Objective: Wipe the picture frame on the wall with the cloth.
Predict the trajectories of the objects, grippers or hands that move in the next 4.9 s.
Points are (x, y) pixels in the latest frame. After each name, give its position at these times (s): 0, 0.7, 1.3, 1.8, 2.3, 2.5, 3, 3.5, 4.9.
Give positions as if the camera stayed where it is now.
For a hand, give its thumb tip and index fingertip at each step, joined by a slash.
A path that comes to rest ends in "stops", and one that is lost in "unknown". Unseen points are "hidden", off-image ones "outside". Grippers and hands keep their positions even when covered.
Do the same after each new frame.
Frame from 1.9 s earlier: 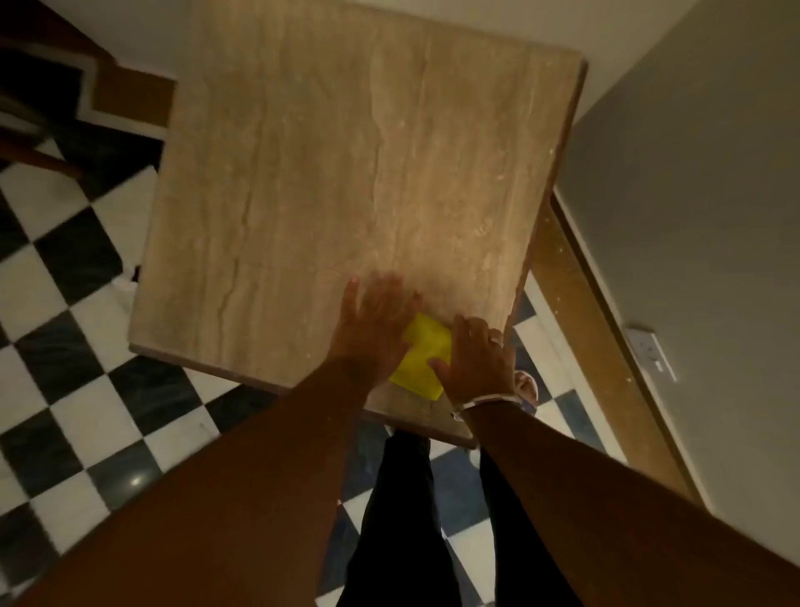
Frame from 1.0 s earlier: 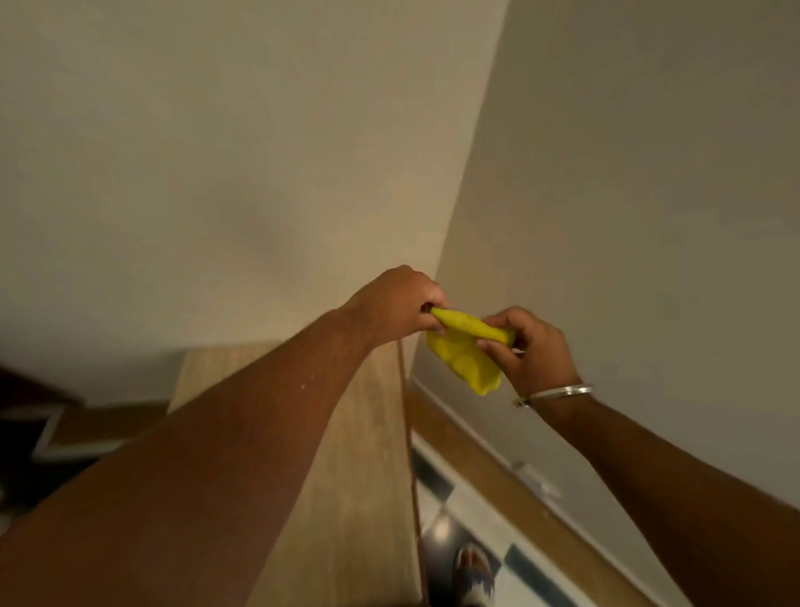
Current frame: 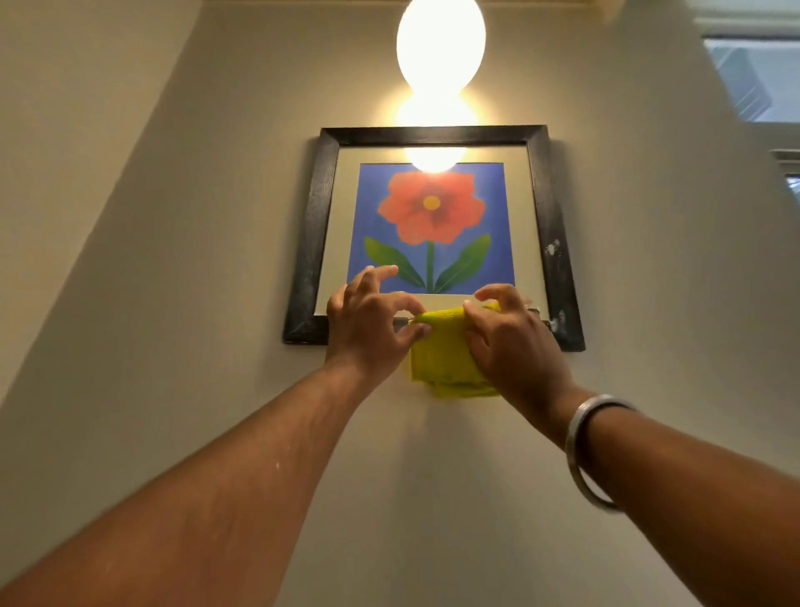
yellow cloth: (452, 350) (489, 340) (519, 347) (505, 347) (509, 357) (543, 309) (546, 335) (541, 247) (552, 283)
left hand: (427, 323)/(419, 311) (390, 319)/(376, 275) (392, 319)/(387, 275) (389, 322)/(383, 276) (396, 324)/(390, 278) (416, 331)/(400, 282) (416, 331)/(401, 284) (416, 333)/(397, 285) (416, 333)/(395, 280)
right hand: (478, 325)/(469, 306) (485, 355)/(492, 308) (520, 370)/(525, 316) (513, 364)/(509, 316) (508, 373)/(514, 324) (544, 296)/(555, 261) (541, 323)/(547, 275) (538, 240)/(555, 202) (554, 272)/(557, 246)

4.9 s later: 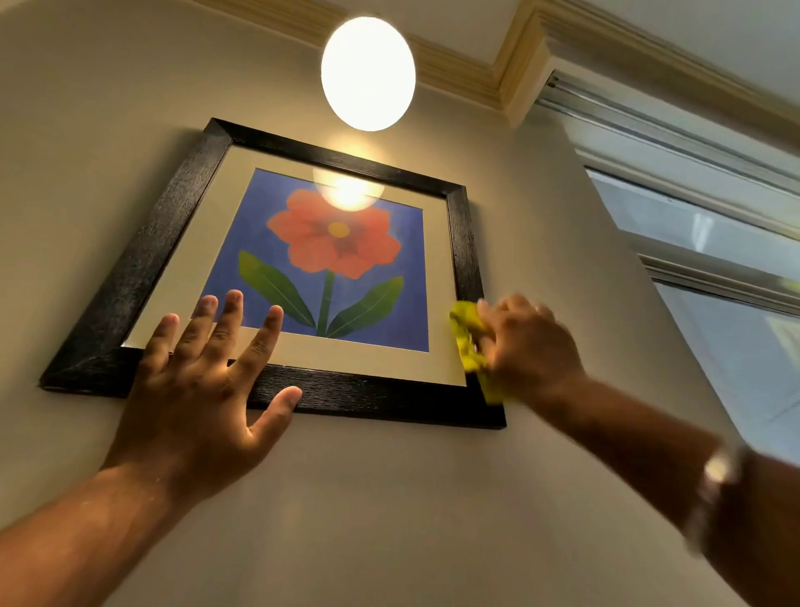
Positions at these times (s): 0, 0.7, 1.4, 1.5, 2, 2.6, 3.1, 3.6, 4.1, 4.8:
yellow cloth: (472, 340) (459, 276) (453, 285) (441, 262) (433, 303) (419, 321) (416, 331) (354, 340) (214, 312) (217, 353)
left hand: (292, 389)/(273, 309) (292, 390)/(271, 309) (291, 392)/(270, 310) (289, 391)/(266, 310) (288, 391)/(258, 310) (291, 392)/(260, 309) (274, 392)/(244, 302) (114, 377)/(129, 286) (89, 378)/(108, 276) (91, 379)/(123, 289)
right hand: (477, 326)/(480, 299) (471, 263)/(464, 241) (462, 281)/(468, 252) (446, 260)/(456, 235) (399, 309)/(396, 266) (420, 333)/(413, 286) (397, 350)/(386, 299) (326, 363)/(317, 315) (199, 334)/(185, 301) (210, 381)/(193, 337)

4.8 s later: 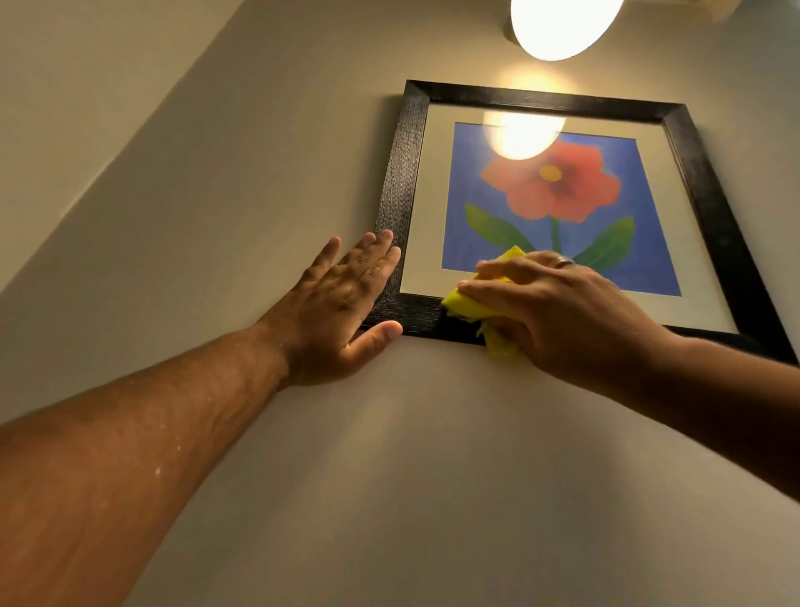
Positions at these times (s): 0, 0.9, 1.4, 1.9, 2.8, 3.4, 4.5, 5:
yellow cloth: (490, 298) (466, 275) (482, 285) (475, 309) (467, 303) (409, 297) (402, 285) (386, 269)
left hand: (398, 321)/(397, 245) (399, 321)/(399, 249) (397, 323)/(398, 249) (398, 322)/(398, 251) (397, 323)/(397, 251) (371, 356)/(385, 253) (387, 216)/(401, 176) (392, 215)/(407, 180)
right hand: (487, 323)/(465, 284) (468, 260)/(442, 243) (481, 285)/(467, 269) (486, 312)/(472, 296) (471, 311)/(467, 293) (413, 286)/(416, 265) (391, 270)/(385, 256) (385, 246)/(381, 233)

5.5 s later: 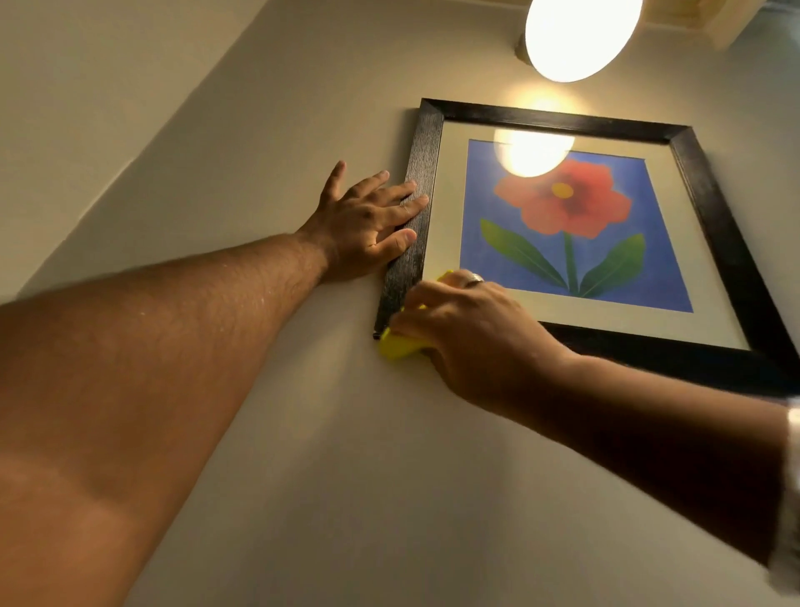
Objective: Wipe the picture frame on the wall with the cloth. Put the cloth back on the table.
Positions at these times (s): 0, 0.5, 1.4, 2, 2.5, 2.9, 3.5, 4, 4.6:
yellow cloth: (415, 328) (445, 332) (478, 328) (700, 354) (747, 355) (688, 247) (614, 328) outside hidden
left hand: (410, 229)/(424, 193) (410, 234)/(424, 197) (403, 231)/(420, 199) (412, 236)/(420, 197) (422, 239)/(414, 206) (437, 243)/(423, 205) (426, 248)/(421, 214) outside/(173, 460) unknown
right hand: (425, 331)/(390, 326) (425, 380)/(402, 346) (444, 362)/(419, 303) (615, 355)/(611, 309) (745, 383)/(716, 325) (680, 246)/(694, 210) (560, 350)/(546, 298) outside unknown

